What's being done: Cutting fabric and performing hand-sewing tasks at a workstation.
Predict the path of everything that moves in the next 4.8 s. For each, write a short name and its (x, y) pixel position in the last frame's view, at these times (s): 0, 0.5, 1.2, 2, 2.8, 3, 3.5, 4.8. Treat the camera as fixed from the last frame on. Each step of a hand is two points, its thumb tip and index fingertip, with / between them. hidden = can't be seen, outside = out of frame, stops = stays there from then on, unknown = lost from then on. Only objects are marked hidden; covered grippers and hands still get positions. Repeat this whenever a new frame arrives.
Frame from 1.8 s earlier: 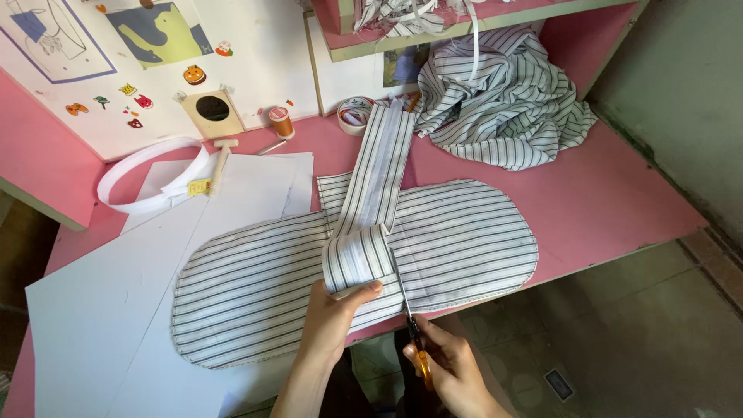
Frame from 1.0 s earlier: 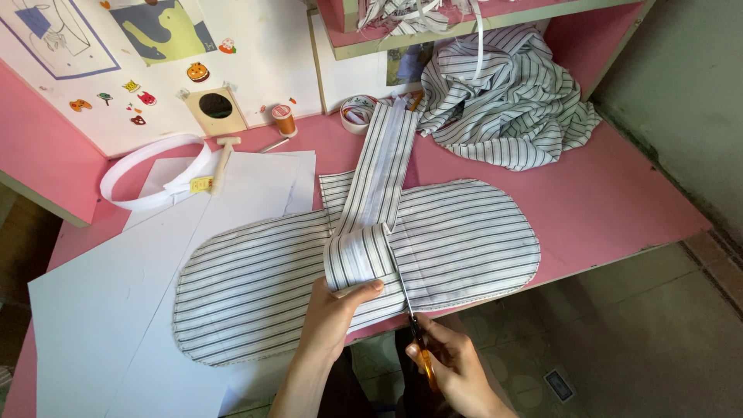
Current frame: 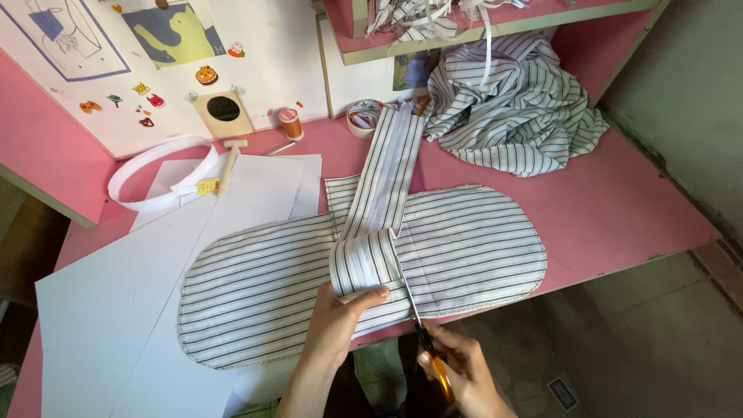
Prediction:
orange-handled scissors: (421, 330) (421, 328) (420, 329) (421, 325) (468, 293) (476, 290) (612, 172) (563, 167)
long striped fabric strip: (376, 212) (376, 212) (376, 211) (377, 209) (390, 203) (423, 199) stops
thin fabric offcut: hidden hidden hidden hidden (418, 274) (419, 270) hidden (443, 198)
left hand: (389, 293)/(389, 288) (389, 291)/(386, 291) (385, 290)/(354, 285) (389, 288)/(381, 290) (417, 303)/(406, 272) (443, 286)/(441, 291) (378, 133)/(380, 146) (451, 208)/(447, 204)
right hand: (424, 356)/(422, 324) (418, 355)/(415, 325) (418, 350)/(403, 323) (416, 347)/(414, 315) (485, 310)/(479, 270) (492, 308)/(488, 265) (586, 205)/(623, 170) (562, 193)/(572, 165)

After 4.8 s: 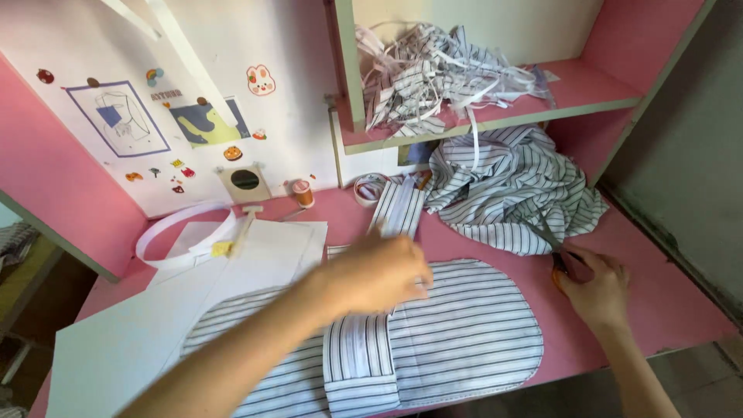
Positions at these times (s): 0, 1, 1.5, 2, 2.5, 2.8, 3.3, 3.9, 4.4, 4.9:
orange-handled scissors: (557, 248) (561, 266) (561, 266) (558, 254) (559, 258) (564, 264) (469, 400) outside outside outside
long striped fabric strip: (365, 323) (376, 287) (370, 300) stops
left hand: (426, 294)/(425, 289) (412, 390)/(395, 391) (323, 398)/outside (511, 191)/(478, 221) (393, 47)/(434, 26) (417, 72)/(418, 82) (310, 374)/(283, 333) (373, 389)/(369, 371) (372, 392)/(366, 377) (372, 395)/(368, 380)
right hand: (558, 275)/(566, 247) (440, 370)/(430, 354) (544, 287)/(541, 281) (580, 269)/(581, 252) (563, 274)/(570, 244) (560, 274)/(570, 250) outside/(462, 394) outside outside/(396, 417) outside

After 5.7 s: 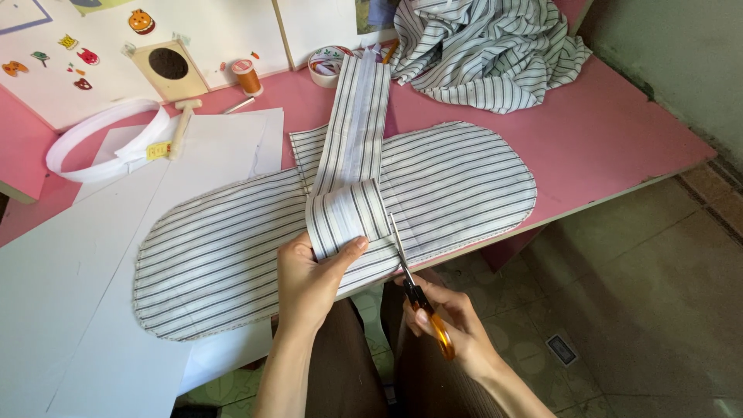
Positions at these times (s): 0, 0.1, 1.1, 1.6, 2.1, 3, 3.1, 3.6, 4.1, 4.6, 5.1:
right hand: (416, 313)/(387, 282) (412, 311)/(396, 274) (402, 312)/(396, 274) stops

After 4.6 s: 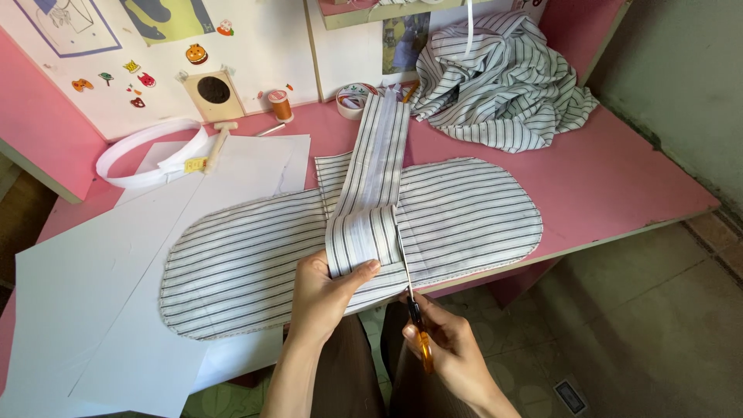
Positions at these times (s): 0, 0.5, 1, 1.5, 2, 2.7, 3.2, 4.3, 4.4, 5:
orange-handled scissors: (413, 304) (415, 304) (411, 301) (411, 301) (408, 300) (410, 297) (496, 254) (503, 201) stops
long striped fabric strip: (367, 196) (367, 196) (367, 200) (363, 202) (362, 202) (366, 199) (370, 195) (365, 191) (364, 193) (351, 187)
thin fabric offcut: hidden hidden hidden hidden hidden hidden hidden (408, 238) (420, 208) hidden
left hand: (379, 266)/(375, 255) (380, 267)/(376, 256) (379, 268)/(375, 258) (378, 268)/(374, 259) (377, 270)/(369, 266) (379, 269)/(373, 258) (380, 265)/(367, 243) (368, 261)/(354, 233) (365, 263)/(353, 235) (358, 245)/(336, 227)
right hand: (405, 328)/(401, 292) (410, 324)/(396, 298) (401, 321)/(394, 289) (402, 325)/(404, 283) (400, 317)/(391, 283) (398, 320)/(399, 281) (483, 284)/(487, 256) (418, 242)/(408, 241) (426, 213)/(420, 210) outside

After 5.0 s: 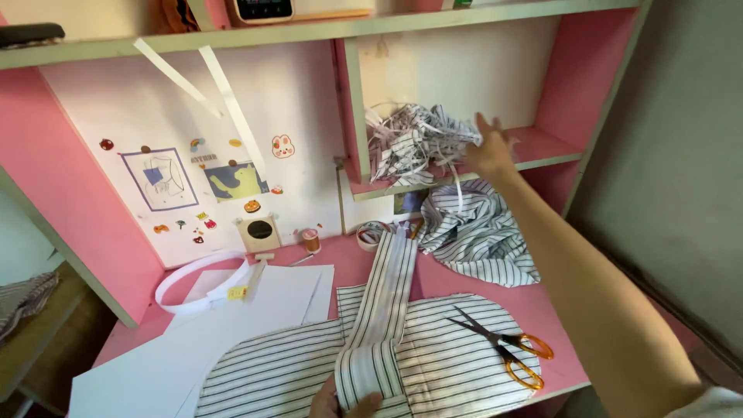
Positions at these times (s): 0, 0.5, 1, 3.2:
long striped fabric strip: (374, 331) (378, 331) (384, 344) (372, 341)
left hand: (381, 388)/(360, 367) (359, 379)/(340, 365) (373, 404)/(378, 385) unknown
right hand: (470, 151)/(473, 115) (451, 333)/(439, 326) (405, 409)/outside (406, 398)/(401, 393)

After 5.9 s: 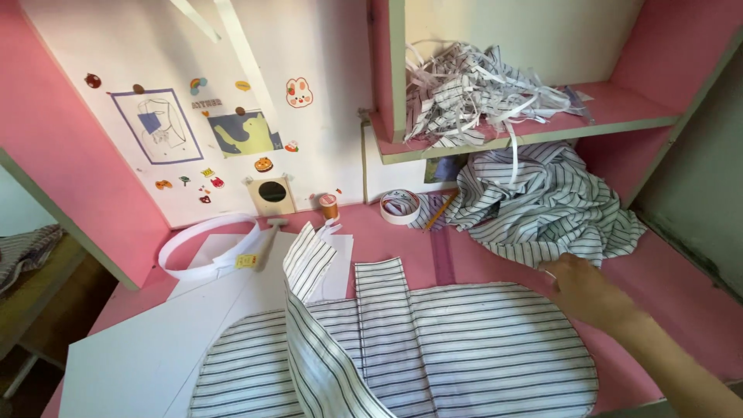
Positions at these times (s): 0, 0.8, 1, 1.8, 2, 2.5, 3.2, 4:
long striped fabric strip: hidden (403, 333) (445, 328) (407, 320) (407, 320) (407, 320) (407, 320) (413, 334)
sewing needle with thread: hidden hidden hidden hidden (314, 216) (384, 253) (431, 268) (454, 266)
right hand: (561, 286)/(541, 269) (412, 312)/(399, 286) (459, 332)/(456, 321) (459, 322)/(457, 314) (451, 290)/(449, 282) (398, 272)/(395, 277) (431, 275)/(428, 273) (455, 270)/(456, 277)

